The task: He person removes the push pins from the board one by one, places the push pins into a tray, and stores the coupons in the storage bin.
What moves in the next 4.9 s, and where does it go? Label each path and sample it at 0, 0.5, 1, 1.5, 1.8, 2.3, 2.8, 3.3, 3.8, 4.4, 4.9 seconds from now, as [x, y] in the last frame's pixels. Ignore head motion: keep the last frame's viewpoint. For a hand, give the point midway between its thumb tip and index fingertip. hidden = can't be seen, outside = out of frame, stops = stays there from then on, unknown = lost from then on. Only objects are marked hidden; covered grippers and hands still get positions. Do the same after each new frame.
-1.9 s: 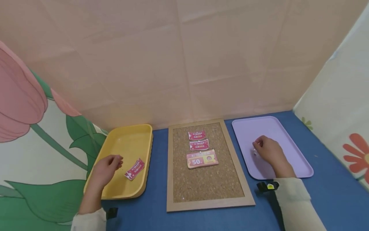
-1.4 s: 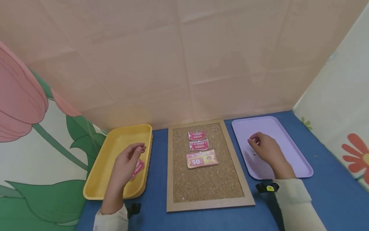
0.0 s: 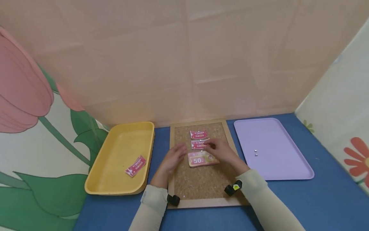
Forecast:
left hand: [191, 146] [191, 150] [191, 156] [192, 156] [193, 155] [193, 154] [192, 152] [192, 153] [192, 152] [192, 153] [196, 157]

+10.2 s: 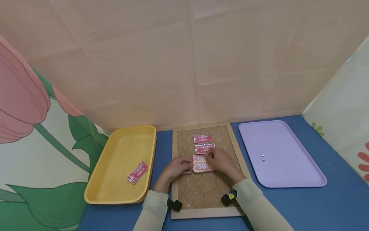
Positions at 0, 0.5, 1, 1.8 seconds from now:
silver push pin: [206, 156] [206, 156] [207, 156] [224, 143]
right hand: [213, 157] [213, 158] [213, 158] [232, 144]

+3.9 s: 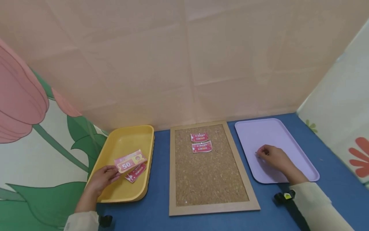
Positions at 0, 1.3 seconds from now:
left hand: [124, 168] [172, 157]
right hand: [266, 154] [252, 145]

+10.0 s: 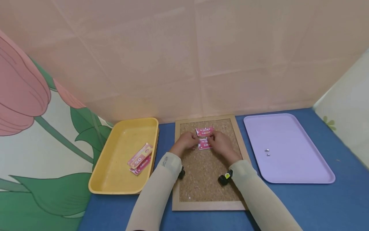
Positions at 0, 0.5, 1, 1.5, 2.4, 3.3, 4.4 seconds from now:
small pink coupon: [206, 144] [207, 144] [207, 146] [208, 145] [162, 139] [139, 148] [137, 159]
silver push pin: [208, 137] [208, 138] [209, 137] [219, 136] [256, 140] [273, 148] [271, 149]
left hand: [206, 143] [206, 143] [206, 144] [205, 143] [160, 141] [137, 151] [127, 148]
right hand: [215, 138] [216, 138] [217, 137] [228, 136] [265, 139] [283, 147] [283, 147]

